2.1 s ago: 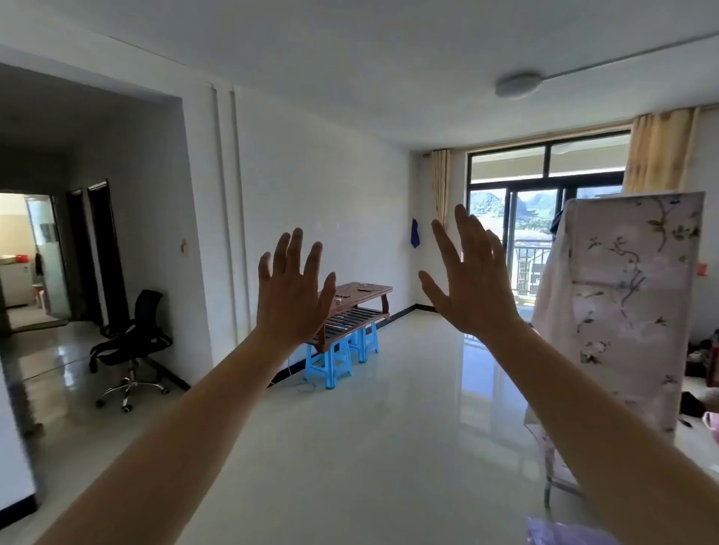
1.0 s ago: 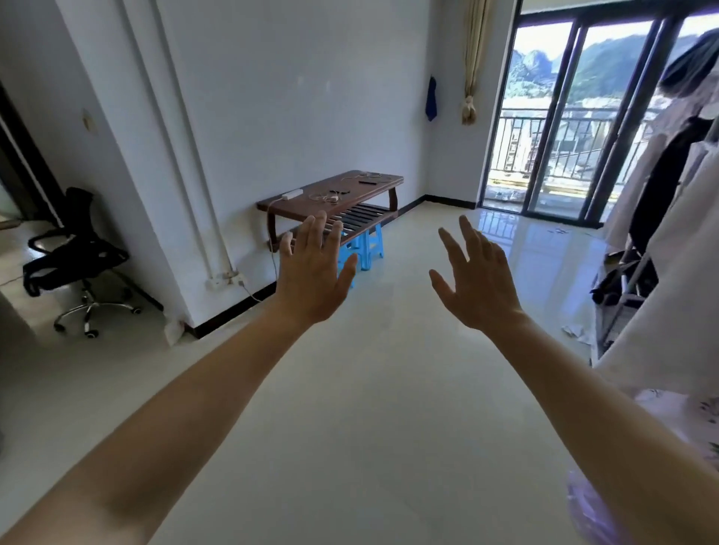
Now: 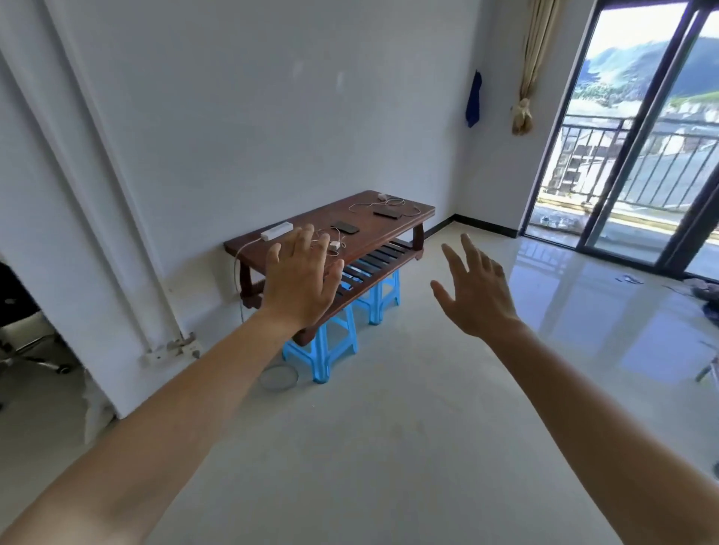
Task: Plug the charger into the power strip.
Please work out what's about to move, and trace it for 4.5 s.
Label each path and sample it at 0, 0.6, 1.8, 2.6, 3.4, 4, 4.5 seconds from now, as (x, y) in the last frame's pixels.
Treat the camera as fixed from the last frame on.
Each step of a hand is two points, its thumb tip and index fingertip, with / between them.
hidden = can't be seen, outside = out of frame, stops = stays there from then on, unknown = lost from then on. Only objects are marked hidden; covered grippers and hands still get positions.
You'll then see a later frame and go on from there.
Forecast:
small white charger plug: (335, 245) (335, 245) (335, 238) (315, 210) (283, 218) (278, 220) (276, 220)
left hand: (338, 263)/(324, 241) (365, 219)/(353, 213) (318, 252)/(314, 250) (305, 243)/(301, 241) (281, 238)/(272, 235) stops
right hand: (435, 284)/(449, 248) (427, 222)/(434, 207) (337, 235)/(331, 234) (316, 208)/(316, 213) (286, 219)/(281, 218) (282, 219)/(274, 221) (280, 219)/(272, 220)

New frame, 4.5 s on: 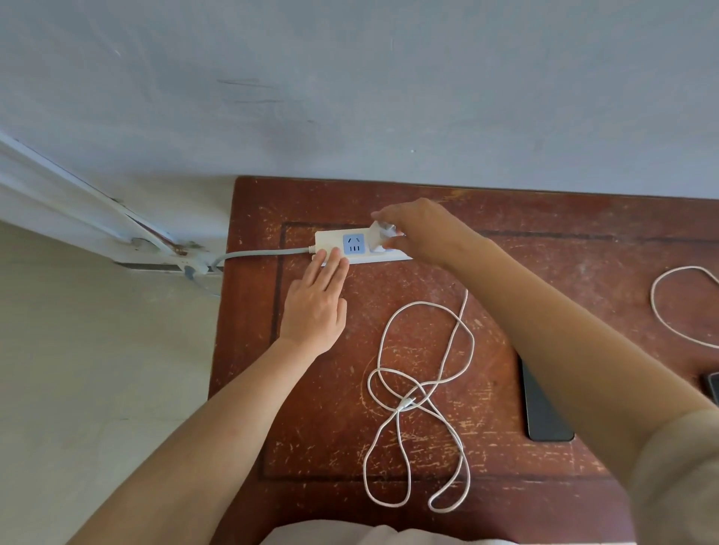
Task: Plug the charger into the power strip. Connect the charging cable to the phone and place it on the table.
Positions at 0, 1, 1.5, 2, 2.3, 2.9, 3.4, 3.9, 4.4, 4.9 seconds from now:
white charging cable: (412, 396) (412, 396) (412, 396) (412, 396) (412, 396) (427, 387) (457, 403) (458, 405) (479, 438) (492, 455)
black smartphone: (546, 410) (546, 410) (546, 410) (546, 410) (546, 410) (546, 410) (560, 394) (563, 395) (553, 390) (491, 340)
left hand: (343, 298)/(342, 263) (343, 300)/(343, 261) (343, 301)/(342, 262) (338, 298)/(340, 259) (363, 375)/(362, 375) (348, 387)/(361, 384) (446, 414)/(454, 379) (435, 411)/(454, 380) (559, 372)/(500, 352) (529, 308)/(518, 312)
right hand: (388, 241)/(376, 216) (389, 238)/(375, 213) (394, 254)/(374, 231) (377, 250)/(367, 216) (429, 365)/(436, 344) (448, 428)/(439, 421) (552, 427)/(575, 445) (538, 431)/(577, 450) (565, 454)/(598, 462) (628, 425)/(573, 456)

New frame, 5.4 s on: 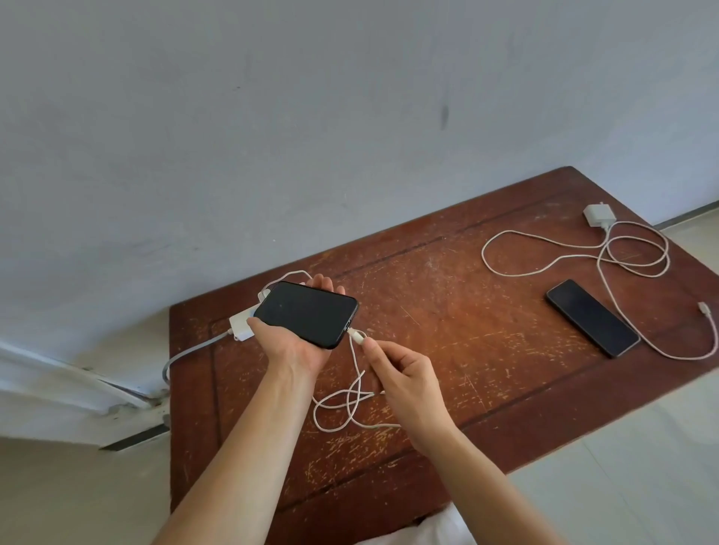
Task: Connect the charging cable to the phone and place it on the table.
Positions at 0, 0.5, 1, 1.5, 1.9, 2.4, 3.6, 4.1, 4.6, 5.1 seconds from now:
white charging cable: (352, 397) (355, 400) (359, 400) (357, 398) (355, 396) (357, 395) (355, 396) (340, 409) (367, 372) (383, 355)
black smartphone: (306, 314) (313, 314) (319, 305) (318, 296) (323, 300) (332, 304) (325, 303) (295, 342) (283, 393) (290, 385)
left hand: (270, 300)/(317, 277) (279, 300)/(320, 279) (267, 285)/(332, 271) (267, 273)/(335, 264) (274, 273)/(341, 267) (280, 275)/(341, 268) (292, 288)/(321, 280) (269, 333)/(287, 323) (260, 388)/(278, 383) (268, 380)/(281, 374)
right hand: (370, 340)/(354, 354) (379, 341)/(371, 343) (379, 340)/(373, 356) (377, 337)/(368, 357) (373, 336)/(366, 357) (387, 320)/(372, 331) (369, 326)/(359, 340) (349, 356)/(335, 372) (324, 393)/(322, 389) (322, 404)/(304, 394)

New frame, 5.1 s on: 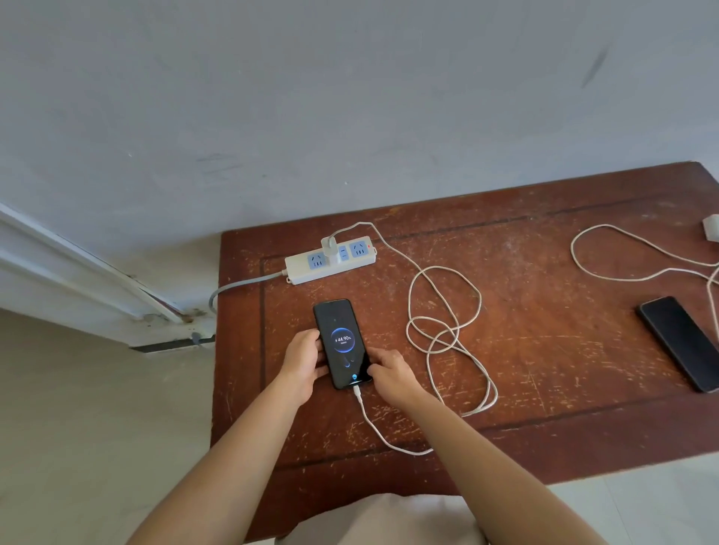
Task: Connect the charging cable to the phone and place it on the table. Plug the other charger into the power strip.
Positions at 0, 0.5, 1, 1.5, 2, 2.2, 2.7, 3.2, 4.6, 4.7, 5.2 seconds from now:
large white charger plug: (712, 227) (712, 227) (712, 227) (712, 227) (712, 227) (712, 227) (712, 227) (690, 194) (382, 254) (378, 253) (370, 248)
white charging cable: (674, 270) (674, 270) (674, 270) (674, 270) (674, 270) (674, 270) (674, 270) outside (594, 276) (581, 273) (635, 249)
left hand: (322, 334)/(336, 330) (306, 325)/(323, 338) (312, 350)/(317, 350) (540, 371)/(513, 332) (699, 346)/(675, 303) (691, 293)/(666, 261) (648, 275)/(621, 255) (642, 261)/(611, 245) (337, 286)/(318, 263) stops
right hand: (374, 369)/(355, 354) (377, 378)/(362, 351) (398, 387)/(403, 358) (627, 422)/(652, 391) outside outside (716, 234)/outside (707, 200)/(703, 194) (392, 260)/(384, 231) (388, 258)/(380, 233) (376, 251)/(363, 226)

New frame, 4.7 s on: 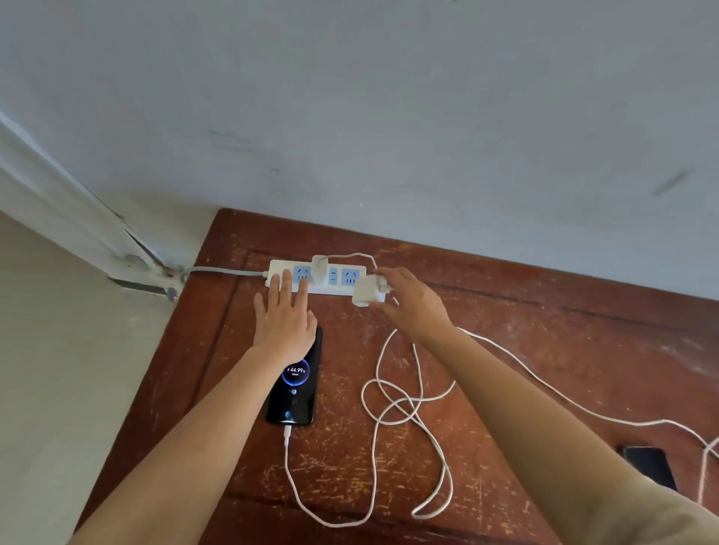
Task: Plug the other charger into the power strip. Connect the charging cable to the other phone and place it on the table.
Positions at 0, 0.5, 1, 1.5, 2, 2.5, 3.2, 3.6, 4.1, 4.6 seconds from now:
large white charger plug: (368, 290) (363, 281) (355, 281) (351, 283) (354, 284) (345, 277) stops
white charging cable: (573, 402) (638, 401) (629, 400) (628, 396) (635, 412) (635, 412) (603, 407) (607, 410) (613, 408) (661, 428)
dark smartphone in clear case: (649, 465) (649, 465) (649, 465) (649, 465) (649, 465) (649, 465) (649, 465) (649, 465) (635, 481) (626, 462)
left hand: (311, 310)/(302, 278) (313, 310)/(303, 280) (311, 312)/(302, 280) (310, 314)/(302, 281) (309, 313)/(301, 289) (483, 409)/(475, 376) (651, 486)/(612, 428) (616, 481)/(586, 447) (589, 480)/(564, 457) (711, 455)/(634, 435)
right hand: (374, 303)/(377, 272) (366, 290)/(363, 258) (348, 292)/(346, 264) (348, 289)/(350, 264) (362, 289)/(374, 254) (581, 451)/(579, 445) outside outside (653, 533)/(684, 518) (693, 523)/(658, 495)

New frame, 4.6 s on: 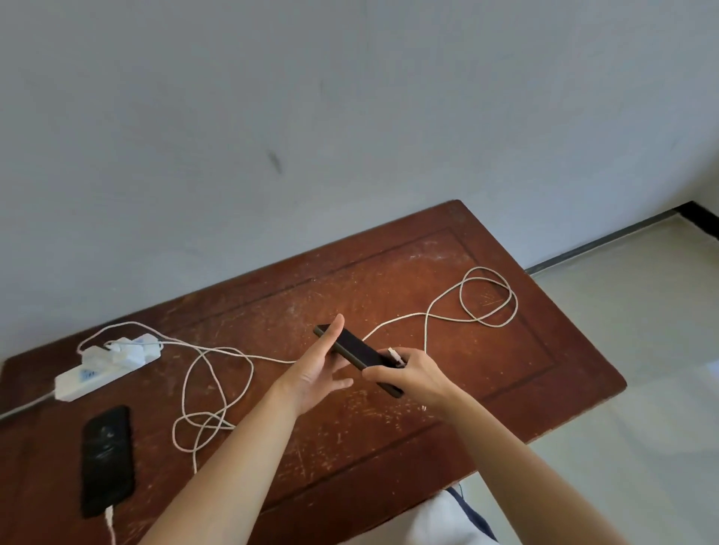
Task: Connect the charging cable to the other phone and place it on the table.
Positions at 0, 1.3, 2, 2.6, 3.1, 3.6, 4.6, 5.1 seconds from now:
dark smartphone in clear case: (358, 356) (300, 308) (290, 295) (292, 290) (299, 293) (314, 299) (330, 317) (346, 362)
left hand: (345, 319)/(354, 334) (266, 289)/(306, 270) (248, 269)/(301, 257) (247, 264)/(309, 255) (251, 263)/(314, 258) (260, 265)/(323, 269) (284, 287)/(331, 286) (323, 349)/(345, 347)
right hand: (363, 370)/(367, 366) (365, 331)/(356, 340) (356, 328)/(351, 340) (352, 322)/(350, 342) (351, 321)/(341, 335) (368, 320)/(357, 336) (388, 338)/(375, 354) (395, 399)/(422, 383)

